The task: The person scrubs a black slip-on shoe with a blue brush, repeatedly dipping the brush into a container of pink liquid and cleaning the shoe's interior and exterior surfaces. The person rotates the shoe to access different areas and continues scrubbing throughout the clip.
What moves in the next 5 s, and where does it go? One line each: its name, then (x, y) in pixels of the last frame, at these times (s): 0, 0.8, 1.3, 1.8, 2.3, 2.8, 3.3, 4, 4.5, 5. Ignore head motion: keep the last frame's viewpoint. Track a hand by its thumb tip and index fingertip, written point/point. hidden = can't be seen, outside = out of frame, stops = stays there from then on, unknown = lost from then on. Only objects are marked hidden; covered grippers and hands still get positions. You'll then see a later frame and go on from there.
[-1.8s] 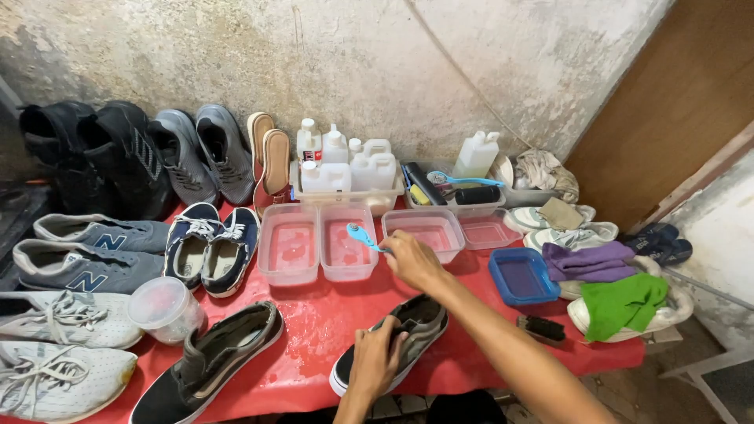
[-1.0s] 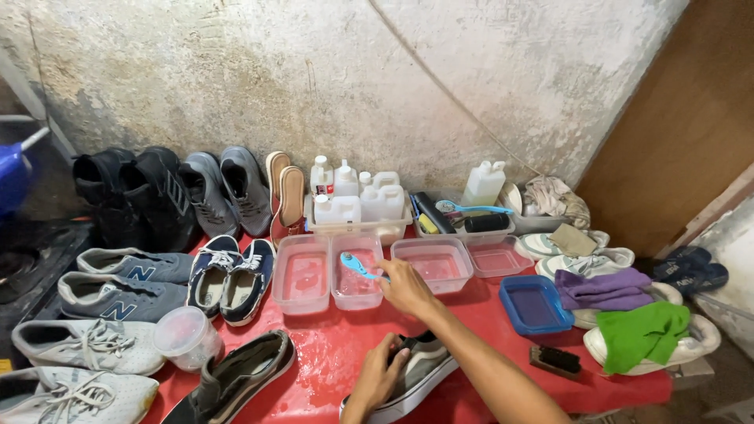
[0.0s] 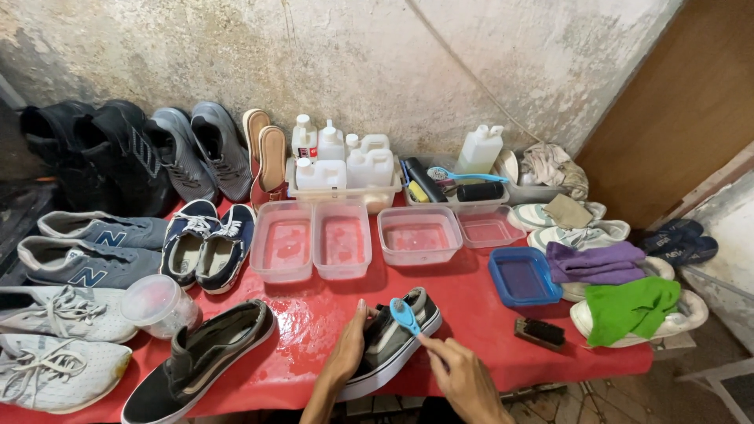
black sneaker with white side stripe: (385, 346) (386, 347) (386, 345) (384, 352) (389, 344) (391, 349) (392, 346) (402, 338) (394, 349) (391, 358)
light blue scrub brush: (421, 336) (419, 337) (432, 343) (419, 360) (407, 373) (414, 362) (428, 343) (404, 363) (409, 350) (413, 343)
left hand: (361, 302)/(385, 325) (361, 305)/(391, 323) (358, 303)/(387, 320) (375, 310)/(380, 308) (386, 320)/(380, 328) (384, 321)/(383, 330) (381, 317)/(382, 329) (386, 329)/(391, 323) (384, 330)/(391, 322) (385, 335)/(399, 327)
right hand: (434, 356)/(419, 334) (432, 354)/(418, 334) (441, 360)/(431, 342) (432, 380)/(419, 363) (421, 394)/(406, 378) (425, 382)/(414, 364) (440, 364)/(428, 344) (407, 378)/(400, 342) (424, 368)/(408, 332) (427, 365)/(412, 327)

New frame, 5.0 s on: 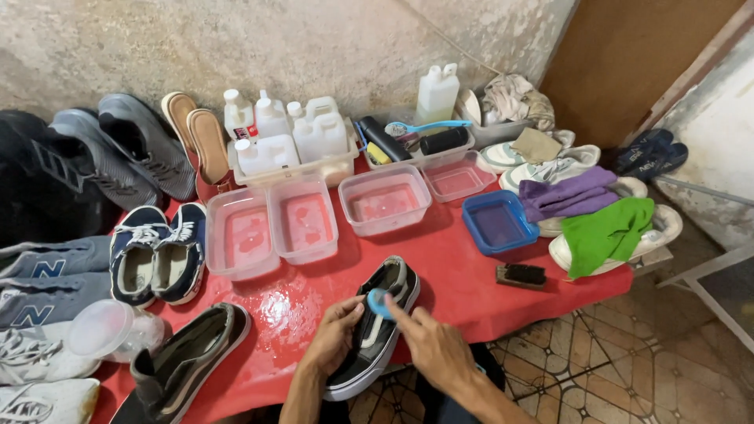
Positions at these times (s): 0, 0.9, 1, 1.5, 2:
light blue scrub brush: (391, 312) (394, 309) (388, 325) (394, 314) (394, 334)
left hand: (364, 309)/(376, 297) (353, 296)/(379, 300) (353, 296)/(380, 301) (356, 298)/(381, 306) (359, 298)/(382, 303)
right hand: (409, 330)/(387, 296) (407, 323)/(388, 291) (410, 337)/(380, 305) (409, 332)/(387, 297) (414, 349)/(384, 318)

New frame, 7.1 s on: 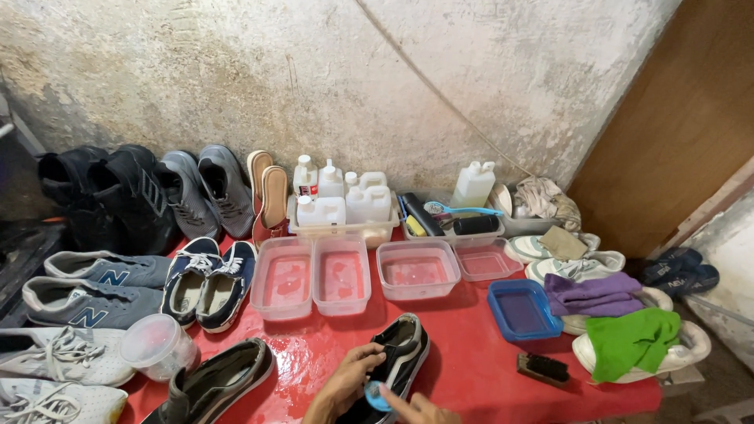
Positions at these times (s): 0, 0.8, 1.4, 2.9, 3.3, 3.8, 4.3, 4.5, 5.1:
black sneaker with white side stripe: (391, 369) (394, 370) (389, 371) (389, 385) (386, 388) (386, 399) (385, 394) (388, 392) (383, 399)
light blue scrub brush: (389, 404) (395, 399) (399, 394) (386, 417) (418, 389) (420, 400) (387, 412) (392, 414) (420, 392)
left hand: (385, 359)/(387, 354) (387, 353)/(384, 366) (372, 343)/(386, 359) (369, 351)/(387, 366) (369, 348)/(383, 365) (380, 355)/(383, 375) (381, 355)/(379, 377) (389, 366)/(393, 375) (384, 359)/(387, 370)

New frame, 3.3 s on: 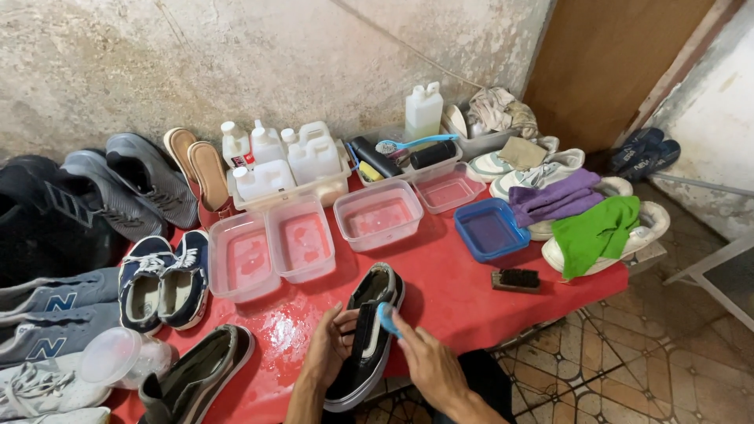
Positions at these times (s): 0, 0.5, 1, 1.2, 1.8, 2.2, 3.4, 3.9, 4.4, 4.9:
light blue scrub brush: (396, 330) (399, 340) (369, 359) (374, 360) (398, 333) (410, 324) (307, 231) (371, 331) (387, 338) (408, 314)
left hand: (341, 305)/(359, 316) (350, 309)/(359, 326) (352, 309)/(354, 330) (361, 318)/(368, 324) (355, 312)/(362, 321) (353, 309)/(360, 319) stops
right hand: (403, 348)/(390, 316) (398, 359)/(388, 323) (379, 373)/(364, 342) (385, 371)/(372, 335) (403, 349)/(394, 313) (414, 337)/(406, 304) (324, 234)/(308, 229) (383, 336)/(366, 302) (401, 337)/(388, 306) (415, 318)/(404, 293)

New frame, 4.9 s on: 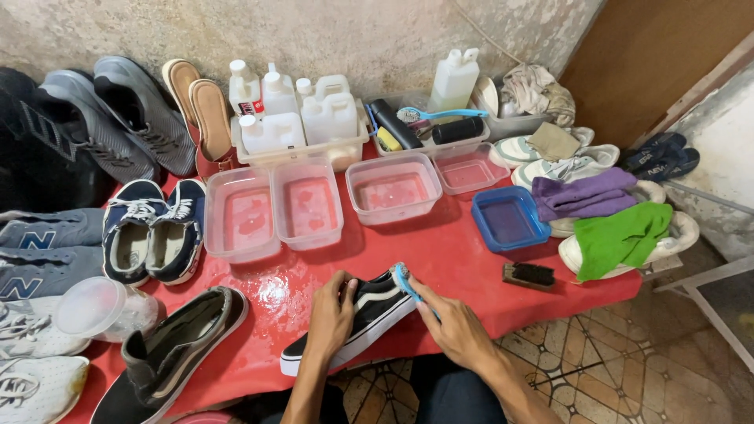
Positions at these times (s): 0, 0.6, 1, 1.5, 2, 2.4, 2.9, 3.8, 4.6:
light blue scrub brush: (415, 294) (426, 279) (427, 274) (422, 278) (426, 278) (390, 321) (402, 316) (407, 297) (372, 318)
right hand: (422, 300)/(413, 272) (429, 293)/(416, 267) (428, 287)/(415, 262) (427, 294)/(407, 268) (430, 289)/(408, 264) (407, 330)/(395, 294) (413, 325)/(407, 290) (405, 316)/(401, 283) (391, 329)/(376, 292)

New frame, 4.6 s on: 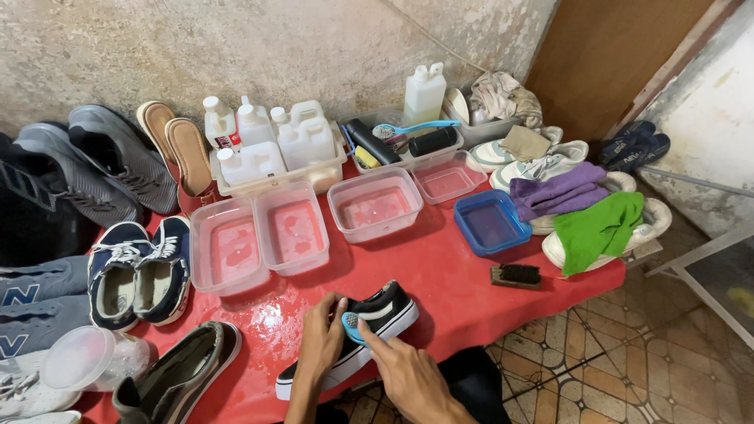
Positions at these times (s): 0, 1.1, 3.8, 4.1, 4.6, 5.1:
black sneaker with white side stripe: (355, 338) (356, 337) (381, 316) (358, 307) (359, 313) (367, 335)
light blue scrub brush: (364, 338) (404, 320) (319, 232) (326, 214) (377, 276) (398, 311)
left hand: (346, 299)/(351, 313) (345, 300)/(347, 314) (381, 308)/(370, 294) (361, 319)/(346, 281) (370, 344)/(346, 280) (404, 349)/(366, 286)
right hand: (384, 346)/(366, 311) (409, 333)/(398, 302) (349, 242)/(330, 242) (338, 225)/(322, 199) (399, 288)/(360, 263) (417, 318)/(381, 313)

